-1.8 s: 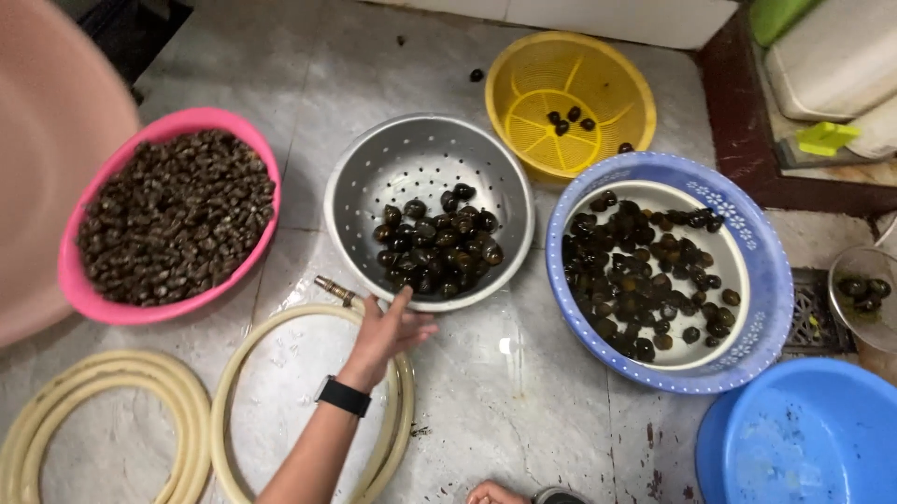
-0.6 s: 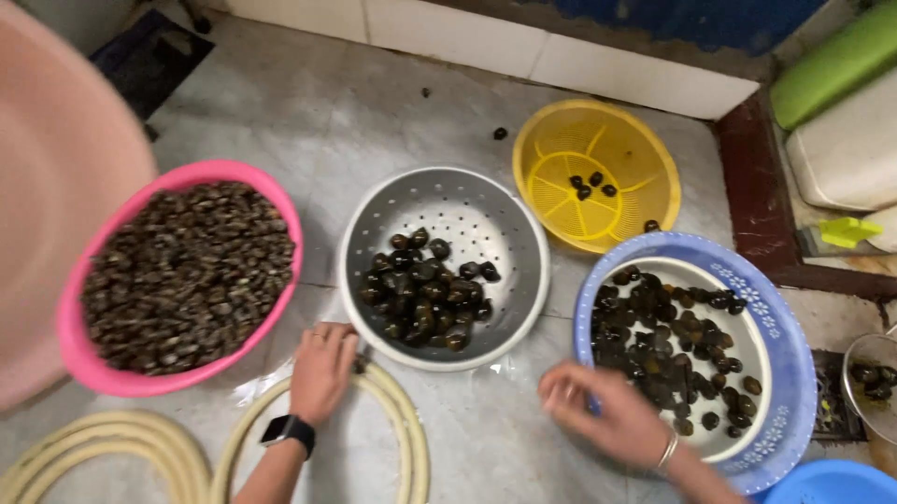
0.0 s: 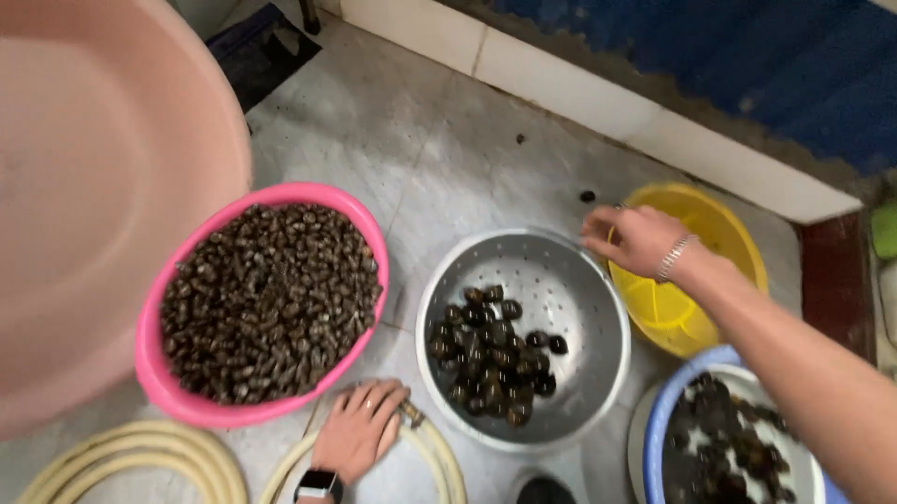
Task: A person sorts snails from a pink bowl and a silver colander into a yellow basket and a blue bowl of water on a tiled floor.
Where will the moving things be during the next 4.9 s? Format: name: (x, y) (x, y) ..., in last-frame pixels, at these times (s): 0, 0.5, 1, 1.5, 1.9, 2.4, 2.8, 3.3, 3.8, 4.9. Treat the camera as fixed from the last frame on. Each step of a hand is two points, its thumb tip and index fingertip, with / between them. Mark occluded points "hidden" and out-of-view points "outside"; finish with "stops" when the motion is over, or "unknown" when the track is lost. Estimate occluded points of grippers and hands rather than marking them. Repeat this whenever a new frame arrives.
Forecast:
silver metal colander: (523, 339) (523, 339) (523, 339) (523, 339) (523, 339) (523, 339) (523, 339) (523, 339) (523, 339) (478, 172)
yellow plastic basket: (684, 273) (684, 273) (684, 273) (684, 273) (684, 273) (684, 273) (684, 273) (684, 273) (684, 273) (638, 270)
tiny brown snail: (520, 139) (525, 144) (509, 172) (489, 188) (481, 188) hidden hidden hidden hidden hidden
dark round snail: (587, 196) (587, 196) (587, 196) (587, 196) (587, 196) (587, 196) (577, 197) (593, 178) (576, 473) (576, 473)
left hand: (398, 419)/(404, 389) (406, 405)/(413, 406) (396, 411)/(404, 389) (398, 413)/(404, 390) (397, 413)/(402, 389) (392, 415)/(403, 389) (388, 406)/(401, 391) (389, 411)/(398, 392) (393, 413)/(391, 382) (476, 237)/(464, 251)
right hand: (583, 243)/(587, 238) (526, 158)/(525, 134) (510, 176)/(505, 171) (490, 197)/(486, 186) (483, 199)/(480, 189) (519, 138)/(522, 139) (587, 206)/(581, 202) (583, 190)/(589, 184) (686, 309)/(683, 303) (611, 354)/(599, 340)

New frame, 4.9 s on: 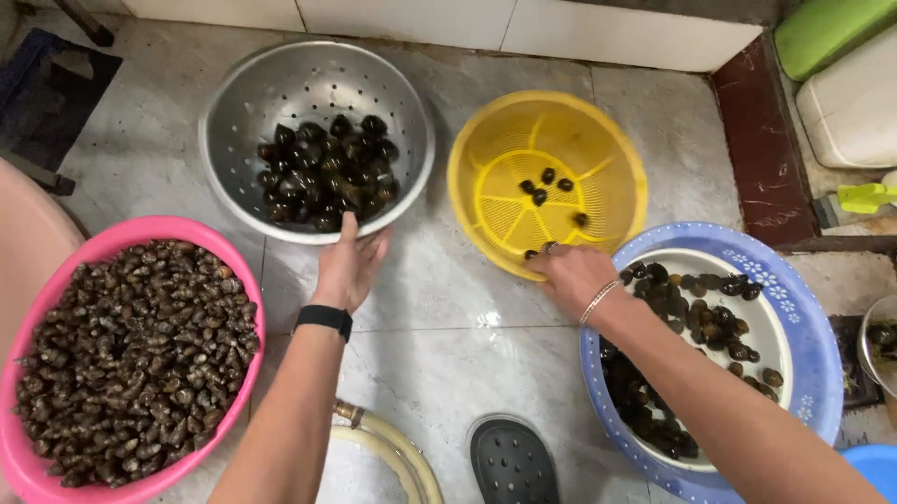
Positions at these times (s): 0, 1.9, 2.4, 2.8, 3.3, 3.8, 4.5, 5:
silver metal colander: (317, 143) (335, 159) stops
yellow plastic basket: (547, 186) (496, 419) stops
small handful of dark snails: hidden (743, 286) (734, 286) (718, 282) (717, 280) (718, 282) (774, 270) (581, 445)
left hand: (353, 213)/(358, 230) outside outside outside outside outside outside outside
right hand: (540, 283)/(526, 273) (789, 320)/(785, 288) (743, 308)/(727, 266) (736, 291)/(709, 262) (733, 282)/(704, 265) (733, 278)/(709, 263) (760, 269)/(754, 244) (576, 449)/(548, 424)

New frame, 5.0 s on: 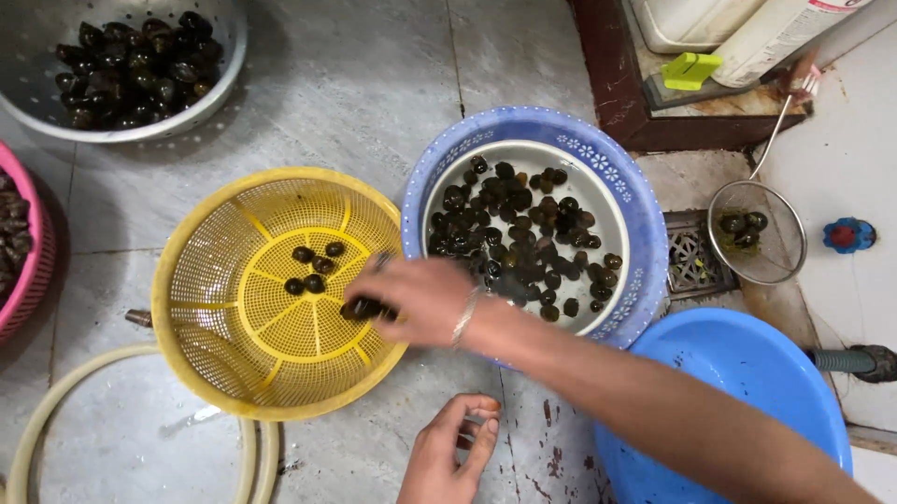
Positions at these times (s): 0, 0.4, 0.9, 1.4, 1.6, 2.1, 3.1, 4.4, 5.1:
small handful of dark snails: (367, 308) (307, 346) stops
large dark snail: hidden hidden (462, 198) (461, 196) (471, 229) (522, 368) (526, 396) (515, 394) (512, 392)
thin metal pin: (476, 419) hidden hidden hidden hidden (491, 389) (503, 411) (493, 406) (490, 404)
left hand: (493, 422)/(496, 412) (486, 427)/(487, 412) (483, 421)/(483, 407) (471, 416)/(474, 403) (464, 406)/(471, 391) (513, 390)/(508, 365) (528, 417)/(520, 384) (515, 410)/(509, 383) (512, 409)/(505, 379)
right hand: (375, 320)/(347, 299) (389, 241)/(384, 228) (448, 209)/(457, 186) (455, 206)/(459, 192) (469, 239)/(470, 222) (529, 374)/(523, 361) (525, 422)/(533, 385) (516, 419)/(525, 387) (513, 418)/(525, 391)

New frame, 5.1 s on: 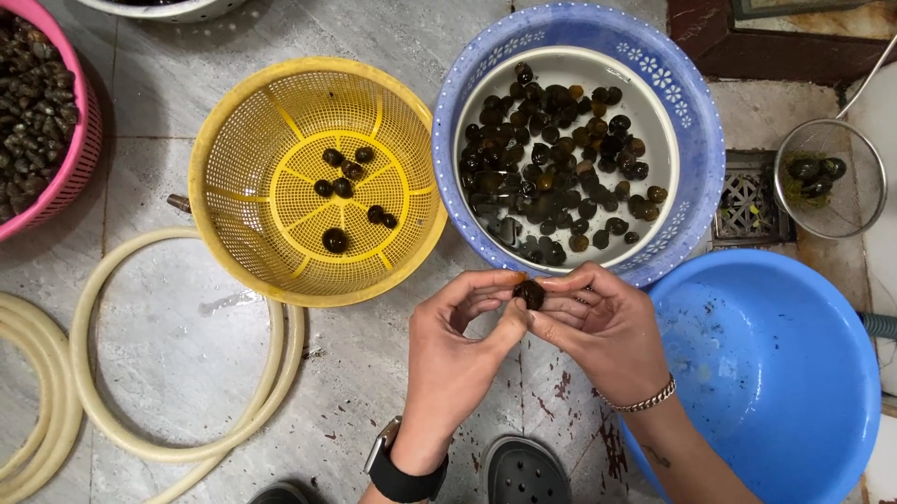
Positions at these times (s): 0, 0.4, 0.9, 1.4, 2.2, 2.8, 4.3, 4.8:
large dark snail: (528, 294) (526, 298) (524, 300) (522, 301) (523, 302) (561, 287) hidden hidden
small dark snail: hidden hidden hidden hidden hidden hidden (647, 196) (550, 290)
thin metal pin: (505, 300) (501, 299) (502, 296) (494, 295) (490, 293) hidden (499, 302) (532, 297)
left hand: (526, 306)/(523, 278) (524, 304)/(519, 282) (526, 310)/(516, 286) (509, 309)/(510, 287) (507, 303)/(508, 290) (514, 297)/(517, 279) (492, 297)/(504, 293) (548, 302)/(544, 280)
right hand: (527, 321)/(542, 297) (524, 325)/(544, 301) (524, 328)/(542, 303) (521, 329)/(546, 307) (523, 333)/(549, 309) (567, 304)/(584, 287) (614, 237)/(629, 239) (567, 286)/(562, 328)

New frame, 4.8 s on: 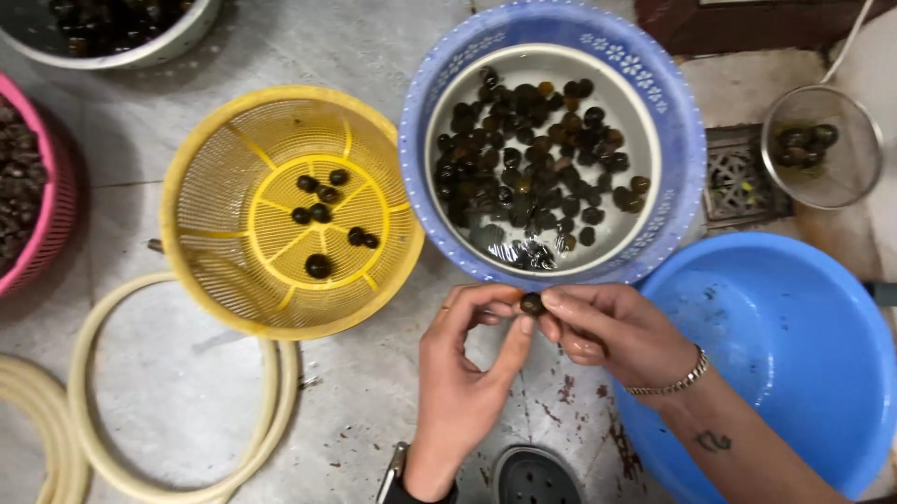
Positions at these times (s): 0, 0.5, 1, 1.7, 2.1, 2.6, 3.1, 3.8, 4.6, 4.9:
small dark snail: (531, 302) (519, 314) (520, 312) (520, 318) (519, 317) (518, 316) (518, 312) (524, 302) stops
left hand: (526, 318)/(521, 294) (512, 325)/(518, 302) (514, 320)/(517, 295) (512, 326)/(516, 308) (516, 325)/(518, 306) (531, 336)/(526, 299) (531, 332)/(524, 297) (521, 321)/(514, 297) stops
right hand: (550, 295)/(550, 338) (533, 314)/(531, 349) (536, 313)/(532, 343) (533, 320)/(527, 346) (532, 318)/(539, 354) (530, 314)/(537, 351) (533, 310)/(534, 346) (537, 312)/(515, 308) stops

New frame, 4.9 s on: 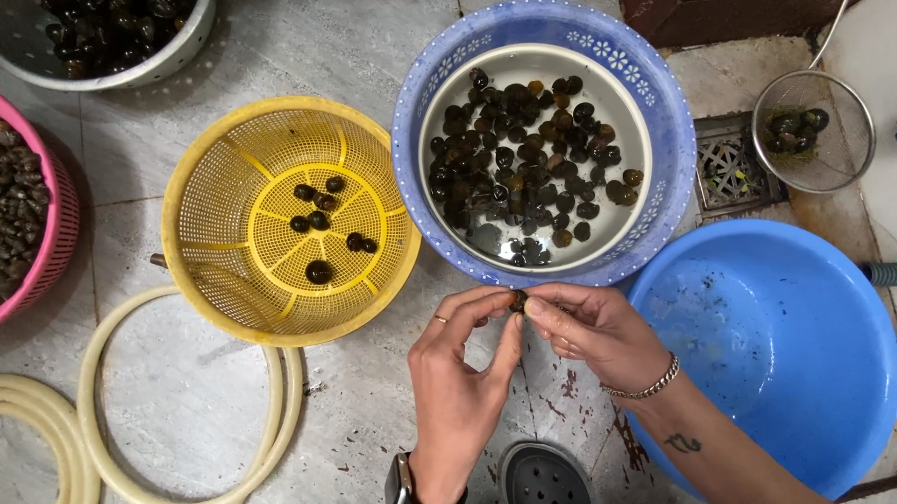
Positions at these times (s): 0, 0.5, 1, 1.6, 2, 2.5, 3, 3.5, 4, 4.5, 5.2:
small handful of dark snails: hidden (626, 185) (626, 185) (619, 191) (613, 189) (603, 185) (603, 179) (608, 177) (635, 173) (326, 275) (290, 293)
left hand: (519, 318)/(514, 298) (520, 318)/(506, 294) (490, 308)/(496, 300) (502, 322)/(504, 303) (500, 323)/(502, 307) (499, 323)/(504, 308) (504, 330)/(510, 313) (501, 332)/(508, 315) (506, 337)/(513, 320) (350, 429)/(348, 440) (378, 353)/(386, 339)
right hand: (531, 311)/(512, 305) (533, 310)/(509, 308) (812, 138)/(766, 140) (614, 212)/(611, 181) (611, 213)/(605, 183) (611, 206)/(604, 189) (616, 193)/(599, 182) (625, 196)/(602, 189) (639, 186)/(627, 182) (334, 299)/(317, 280) (487, 64)/(505, 67)

